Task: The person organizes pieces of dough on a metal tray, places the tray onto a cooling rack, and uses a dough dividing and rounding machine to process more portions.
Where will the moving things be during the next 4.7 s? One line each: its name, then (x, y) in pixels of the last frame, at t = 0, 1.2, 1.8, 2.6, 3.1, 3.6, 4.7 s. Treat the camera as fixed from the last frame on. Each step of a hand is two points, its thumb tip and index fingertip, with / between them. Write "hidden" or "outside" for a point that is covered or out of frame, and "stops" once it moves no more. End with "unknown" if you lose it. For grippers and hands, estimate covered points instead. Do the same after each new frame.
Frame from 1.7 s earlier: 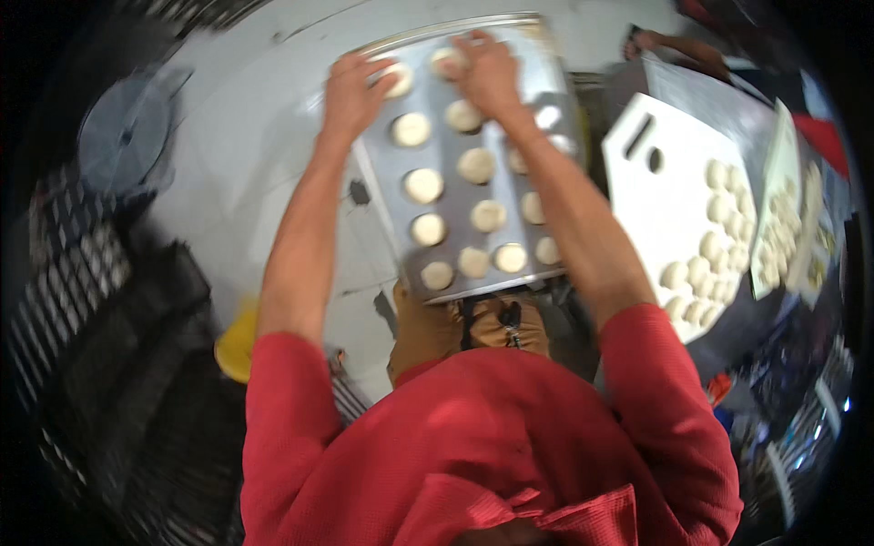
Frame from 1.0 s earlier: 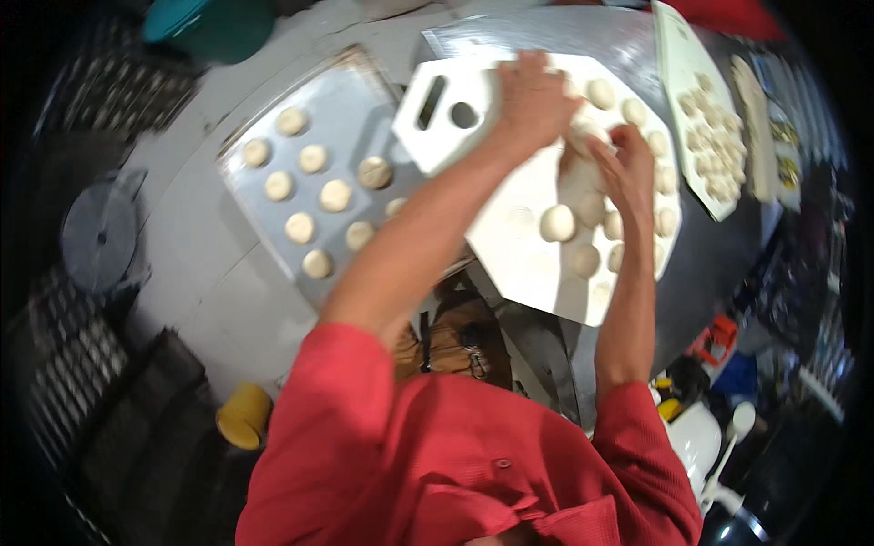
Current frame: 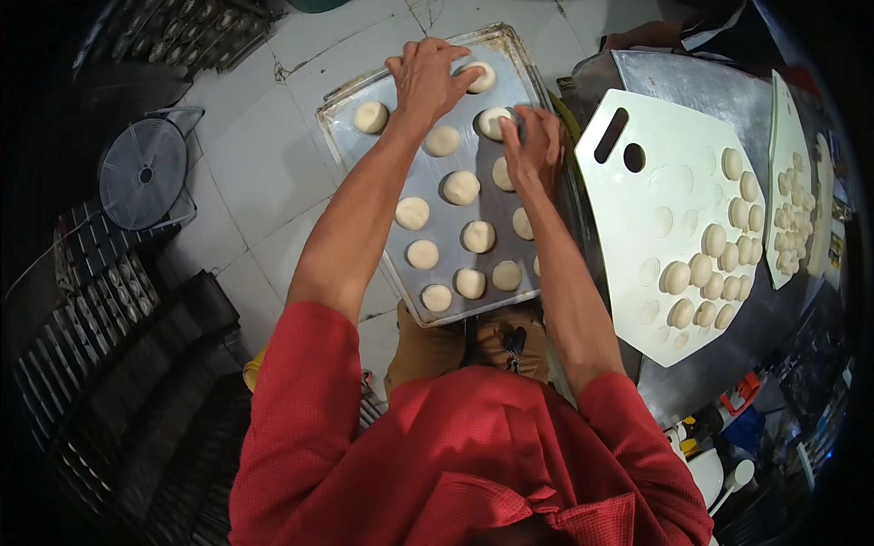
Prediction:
metal baking tray: (444, 177) (392, 277) (146, 430) (94, 434) (100, 438) hidden hidden
metal baking tray: hidden (494, 119) (494, 119) (494, 119) (494, 119) (494, 119) (430, 176)
dough ball: (370, 117) (301, 204) (123, 432) hidden hidden hidden hidden
dough ball: hidden (334, 184) (109, 432) hidden hidden hidden hidden
dough ball: (478, 76) (389, 144) (96, 427) hidden hidden hidden hidden
dough ball: (496, 123) (421, 191) (103, 423) hidden hidden hidden hidden
left hand: (477, 72)/(463, 54) (363, 336)/(369, 335) (192, 473)/(198, 464) (122, 483)/(116, 471) (129, 467)/(125, 460) (126, 394)/(130, 391) (378, 270)/(375, 260)
right hand: (504, 126)/(521, 109) (533, 261)/(534, 248) (149, 380)/(147, 371) (67, 408)/(70, 409) (97, 388)/(103, 372) (212, 373)/(222, 349) (685, 329)/(687, 318)

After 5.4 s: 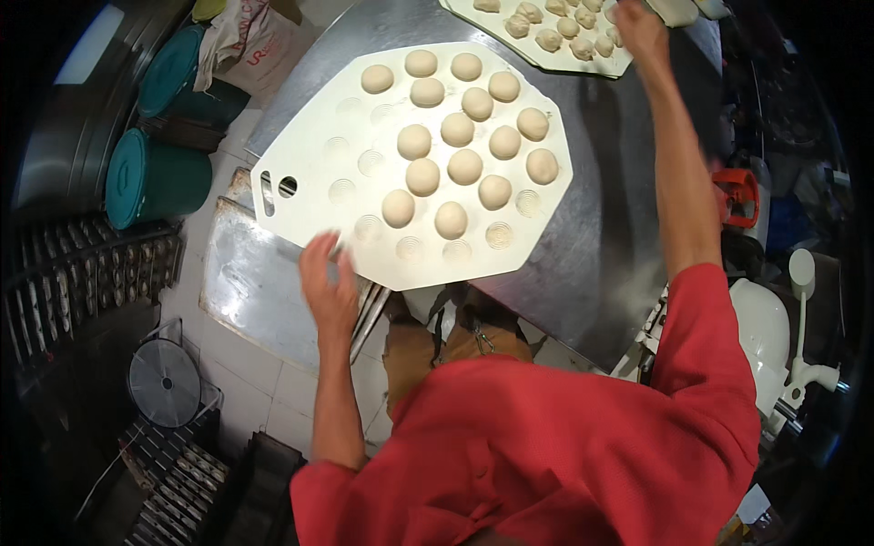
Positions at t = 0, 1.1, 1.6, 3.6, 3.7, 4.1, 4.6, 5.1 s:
dough ball: (397, 207) hidden (409, 221) (310, 357) stops
dough ball: (494, 191) (494, 191) (509, 180) hidden hidden (296, 338) stops
dough ball: (451, 220) (451, 220) (451, 220) (335, 301) (334, 303) (327, 309) stops
dough ball: hidden hidden hidden hidden hidden hidden (376, 79) (305, 259)
dough ball: hidden hidden hidden hidden hidden hidden (452, 130) (369, 253)
left hand: (346, 257)/(334, 239) (449, 238)/(425, 196) (435, 219)/(417, 206) (340, 306)/(330, 293) (338, 309)/(328, 294) (379, 148)/(368, 134) (360, 72)/(353, 75) (309, 262)/(301, 253)
right hand: (613, 16)/(618, 20) (501, 215)/(498, 174) (495, 178)/(497, 165) (344, 284)/(340, 270) (340, 288)/(337, 274) (423, 174)/(444, 156) (458, 121)/(463, 106) (372, 249)/(372, 231)

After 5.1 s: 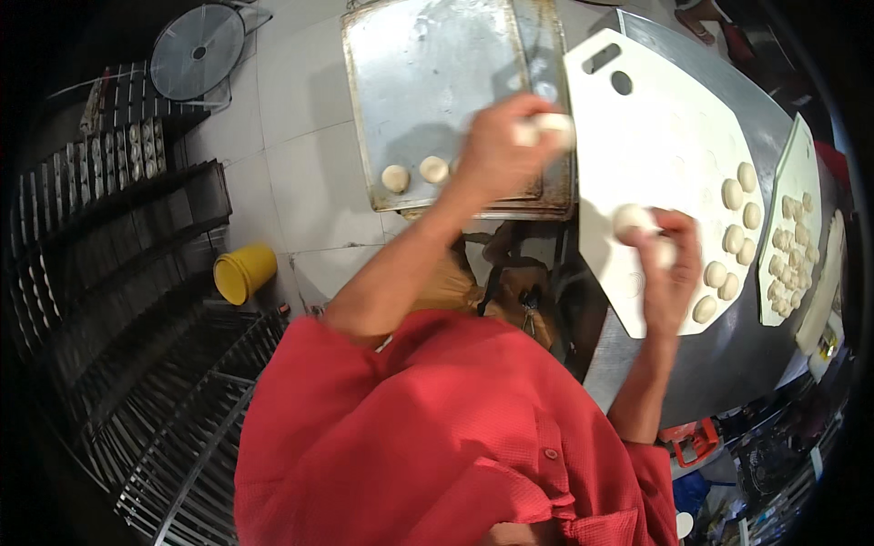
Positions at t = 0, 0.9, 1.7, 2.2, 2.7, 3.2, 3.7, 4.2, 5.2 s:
dough ball: (553, 131) (394, 101) (392, 92) (392, 92) (392, 92) (392, 92) (392, 92) (392, 92) hidden
dough ball: (632, 224) (493, 126) hidden hidden (500, 122) stops
dough ball: hidden hidden (759, 186) (760, 188) (742, 202) (443, 85) (394, 59) (389, 43) (389, 43)
dough ball: hidden hidden (754, 219) (754, 219) (749, 217) (483, 81) (474, 62) (428, 34) hidden
left hand: (556, 138)/(553, 121) (401, 100)/(401, 91) (714, 145)/(711, 131) (745, 167)/(737, 160) (732, 204)/(732, 182) (452, 88)/(445, 79) (409, 65)/(411, 56) (386, 48)/(380, 29) (719, 303)/(718, 287)
right hand: (639, 226)/(654, 218) (489, 127)/(499, 113) (737, 237)/(745, 243) (761, 234)/(756, 234) (749, 222)/(755, 230) (486, 83)/(502, 75) (469, 61)/(482, 52) (417, 50)/(435, 33) (751, 305)/(748, 295)

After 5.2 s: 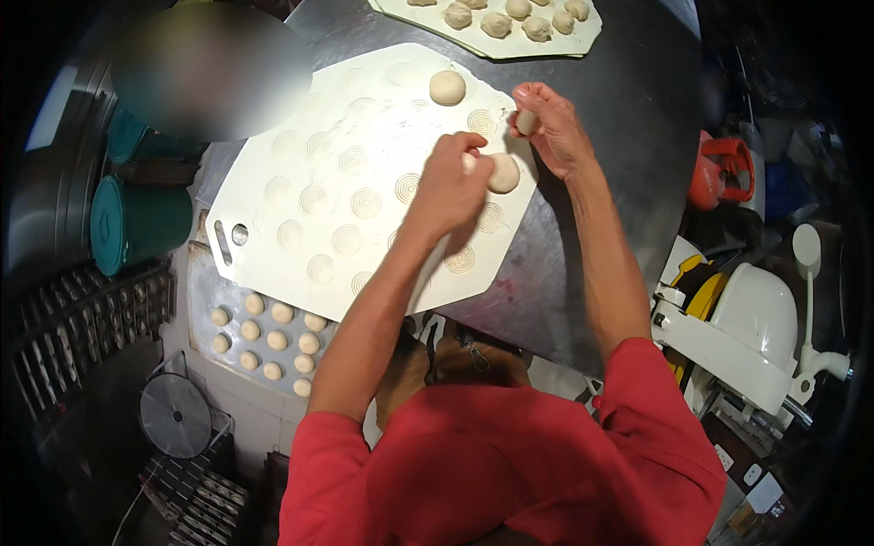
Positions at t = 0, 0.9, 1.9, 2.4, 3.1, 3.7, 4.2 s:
metal baking tray: (253, 328) (253, 328) (253, 328) (253, 328) (253, 328) (266, 339) (274, 450)
dough ball: (298, 389) (298, 389) (298, 389) (298, 389) (298, 389) (305, 403) (334, 491)
dough ball: (273, 379) (273, 379) (273, 379) (273, 379) (273, 379) (296, 389) (322, 487)
dough ball: (303, 346) (303, 346) (303, 346) (303, 346) (303, 346) (317, 349) (323, 445)
dough ball: (311, 323) (311, 323) (311, 323) (311, 323) (311, 323) (326, 323) (319, 423)
dough ball: (279, 313) (279, 313) (279, 313) hidden hidden (289, 312) (282, 419)
dough ball: (501, 172) (232, 353) (204, 333) (204, 333) (204, 333) (201, 342) (225, 455)
dough ball: (447, 87) (220, 294) (204, 269) (204, 269) (204, 269) (203, 279) (197, 404)
left hand: (488, 158)/(478, 146) (231, 357)/(225, 353) (221, 298)/(201, 288) (224, 334)/(203, 325) (244, 356)/(222, 347) (294, 404)/(302, 399) (324, 485)/(327, 475)
right hand: (517, 92)/(511, 91) (218, 296)/(219, 278) (221, 288)/(201, 271) (232, 333)/(210, 315) (247, 303)/(230, 272) (298, 281)/(319, 267) (324, 398)/(311, 369)

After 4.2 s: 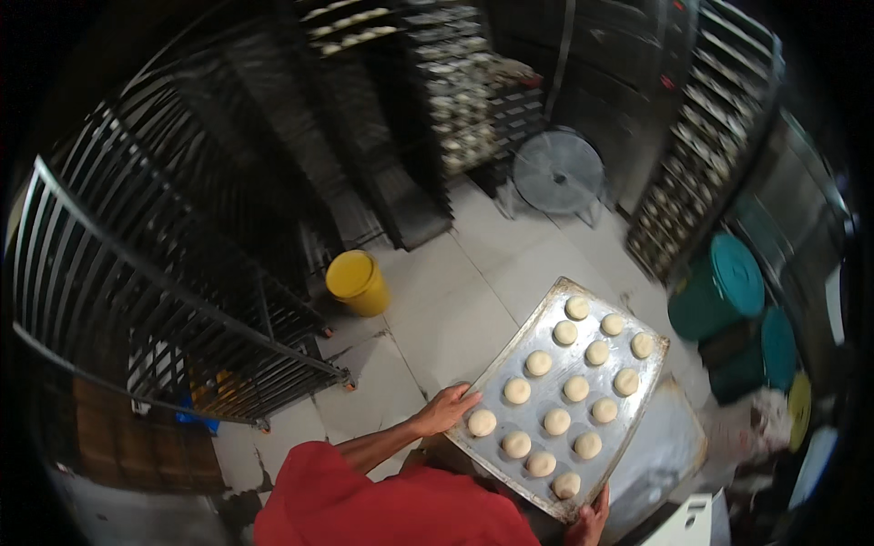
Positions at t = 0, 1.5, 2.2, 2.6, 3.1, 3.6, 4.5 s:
metal baking tray: (563, 396) (363, 60) (344, 50) (344, 50) hidden hidden hidden
white plastic dough divider plate: (683, 527) (683, 527) (683, 527) (683, 527) (683, 527) (683, 527) outside
dough ball: (481, 423) (353, 78) hidden hidden hidden hidden hidden
dough ball: (516, 444) (372, 65) hidden hidden hidden hidden hidden
dough ball: (541, 463) (380, 54) hidden hidden hidden hidden hidden
dough ball: (567, 485) (387, 44) hidden hidden hidden hidden hidden
left hand: (478, 394)/(480, 399) (328, 96)/(338, 96) (370, 126)/(374, 128) (306, 68)/(313, 67) (264, 313)/(262, 318) outside outside
right hand: (582, 505)/(594, 489) (388, 66)/(386, 65) (373, 94)/(376, 94) (445, 241)/(456, 244) (415, 444)/(415, 451) (439, 488)/(442, 498) outside

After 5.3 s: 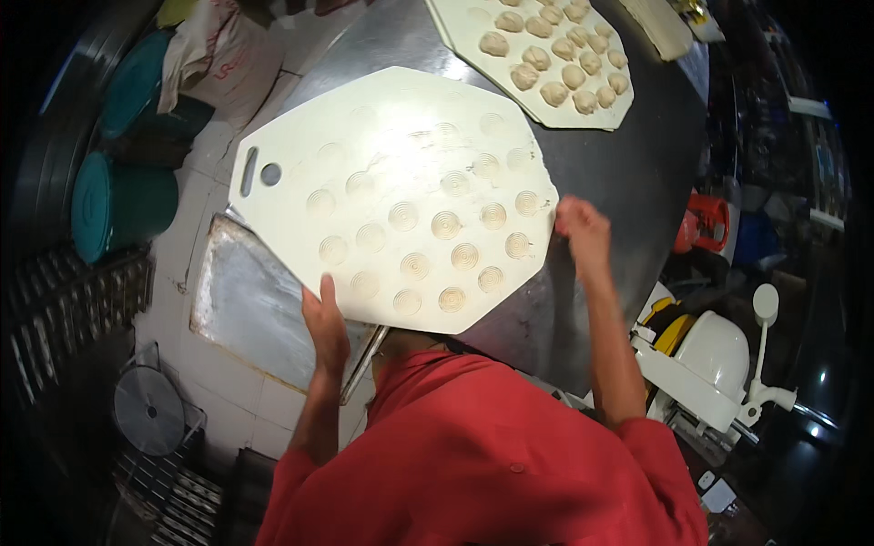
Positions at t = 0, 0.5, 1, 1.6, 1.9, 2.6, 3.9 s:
white plastic dough divider plate: (403, 198) (409, 193) (465, 141) hidden hidden hidden (579, 71)
white plastic dough divider plate: (539, 55) (544, 64) (559, 34) (536, 39) (536, 39) (536, 39) (593, 190)
left hand: (332, 277)/(325, 262) (315, 301)/(324, 276) (366, 209)/(370, 191) (428, 155)/(422, 142) (423, 170)/(426, 161) (440, 230)/(435, 198) (436, 275)/(426, 248)
right hand: (562, 208)/(561, 205) (574, 123)/(565, 128) (602, 97)/(594, 98) (573, 201)/(587, 186) (565, 261)/(586, 239) (561, 255)/(581, 236) (500, 195)/(525, 157)

